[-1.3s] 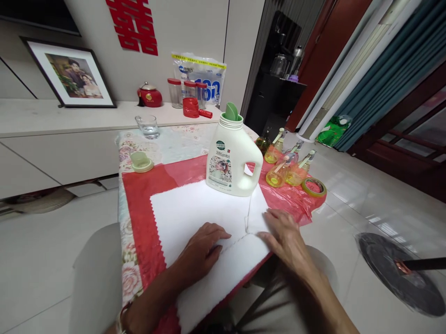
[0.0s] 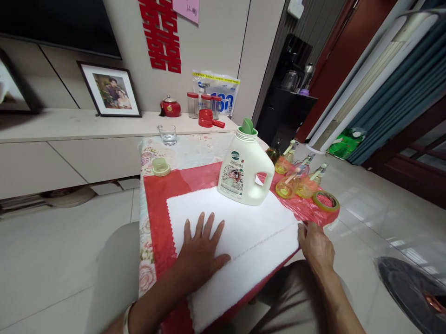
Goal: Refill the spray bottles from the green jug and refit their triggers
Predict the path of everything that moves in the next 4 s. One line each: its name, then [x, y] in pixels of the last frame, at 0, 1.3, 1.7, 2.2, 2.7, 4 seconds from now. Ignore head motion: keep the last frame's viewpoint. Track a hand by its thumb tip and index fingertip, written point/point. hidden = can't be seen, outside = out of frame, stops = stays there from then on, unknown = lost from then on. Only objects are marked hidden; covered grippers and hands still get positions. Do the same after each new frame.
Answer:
pale green detergent jug: [243, 171] [243, 171] [243, 171] [243, 171] [260, 134] [198, 160]
left hand: [224, 252]/[222, 222] [209, 241]/[218, 210] [210, 241]/[219, 210] [197, 236]/[208, 223] [179, 208]/[180, 203] [189, 206]/[200, 203]
right hand: [302, 225]/[306, 225] [259, 236]/[277, 210] [257, 235]/[275, 209] [265, 190]/[274, 173] [260, 155]/[264, 146] [257, 197]/[246, 192]

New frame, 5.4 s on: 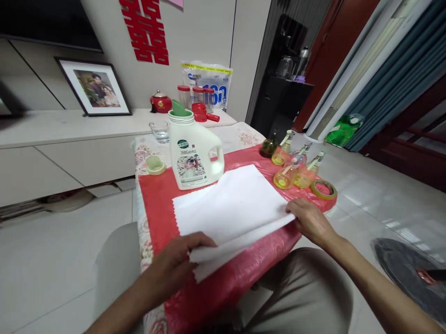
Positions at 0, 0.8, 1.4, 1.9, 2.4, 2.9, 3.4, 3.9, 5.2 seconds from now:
white cloth with zigzag edge: [233, 215] [233, 217] [233, 218] [233, 220] [234, 223] [241, 225] stops
left hand: [199, 257]/[212, 254] [211, 243]/[215, 242] [205, 254]/[208, 252] [213, 263]/[210, 254] [218, 279]/[217, 258] [219, 280]/[219, 259] [219, 290]/[223, 265] [201, 256]/[208, 242] [222, 223]/[224, 210]
right hand: [297, 218]/[286, 215] [307, 211]/[302, 203] unknown

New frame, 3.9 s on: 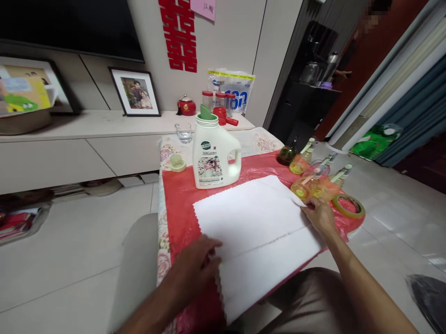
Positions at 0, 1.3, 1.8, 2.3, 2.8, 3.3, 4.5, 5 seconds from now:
pale green detergent jug: [213, 156] [213, 156] [213, 156] [213, 156] [221, 151] [258, 168] [253, 169] [253, 169]
left hand: [213, 256]/[220, 244] [234, 226]/[237, 214] [234, 229]/[237, 211] [207, 182]/[185, 156] [216, 162]/[202, 137] [251, 181]/[238, 156] [239, 229]/[244, 218] [239, 233]/[247, 223]
right hand: [303, 207]/[303, 206] [266, 182]/[272, 177] [286, 222]/[286, 207] [249, 170]/[249, 157] [240, 144]/[242, 141] [271, 157]/[274, 155] [309, 195]/[313, 190] [306, 174]/[312, 172]

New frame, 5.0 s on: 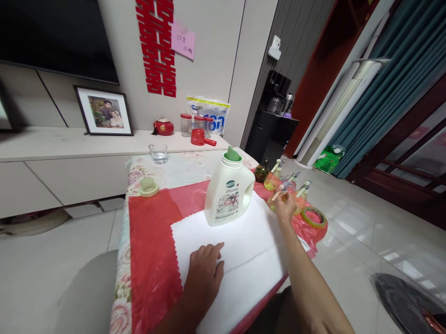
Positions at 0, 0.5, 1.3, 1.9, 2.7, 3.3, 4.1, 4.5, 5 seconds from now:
yellow translucent spray bottle: [275, 201] [277, 193] [224, 255] [228, 255] [211, 243] [199, 236] [231, 228] [262, 186] [262, 164]
grey and pink spray trigger head: [290, 183] [291, 180] [239, 230] [261, 206] [277, 196] [249, 222] [246, 225] stops
left hand: [217, 260]/[225, 248] [218, 261]/[226, 248] [235, 274]/[220, 234] [236, 280]/[224, 238] [221, 255]/[203, 227] [209, 244]/[187, 222] [244, 247]/[220, 210] [230, 253]/[232, 223] [225, 254]/[234, 229]
right hand: [277, 191]/[282, 188] [284, 183]/[284, 181] [231, 237]/[237, 213] [251, 211]/[254, 193] [268, 197]/[272, 197] [241, 225]/[245, 222] [224, 251]/[233, 204] [253, 198]/[265, 168] [254, 174]/[261, 148]

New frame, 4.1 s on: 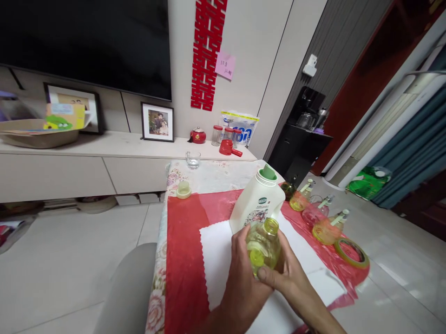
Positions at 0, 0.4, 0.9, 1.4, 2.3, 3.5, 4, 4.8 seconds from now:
yellow translucent spray bottle: [263, 247] [297, 208] [297, 185] [294, 179] [292, 174] [292, 170] [291, 167] [288, 158]
left hand: [275, 270]/[251, 225] [257, 271]/[260, 240] [251, 272]/[263, 247] [250, 274]/[263, 249] [250, 274]/[262, 250] stops
right hand: [259, 269]/[265, 221] [288, 220]/[300, 190] [288, 194]/[295, 168] [291, 190]/[291, 164] [298, 184]/[286, 161] [309, 176]/[283, 159] [308, 171]/[282, 157] [292, 160]/[278, 157]

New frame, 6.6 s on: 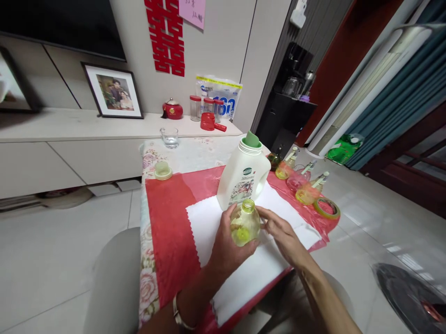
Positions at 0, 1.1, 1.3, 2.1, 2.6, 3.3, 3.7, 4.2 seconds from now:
yellow translucent spray bottle: [245, 224] [239, 218] [241, 220] [248, 226] [249, 229] [246, 229] [237, 232] [235, 230]
grey and pink spray trigger head: hidden [323, 199] [329, 197] [274, 203] [271, 205] [260, 208] [244, 218] [248, 222]
left hand: [256, 238]/[236, 204] [245, 231]/[229, 202] [245, 233]/[231, 203] [248, 238]/[242, 206] [250, 242]/[244, 206] [249, 240]/[242, 207] [248, 227]/[245, 215] [242, 227]/[243, 216]
right hand: [263, 220]/[253, 207] [319, 204]/[325, 193] [323, 201]/[333, 185] [277, 209]/[273, 190] [277, 208]/[269, 192] [268, 212]/[260, 195] [257, 228]/[247, 207] [268, 224]/[255, 206]

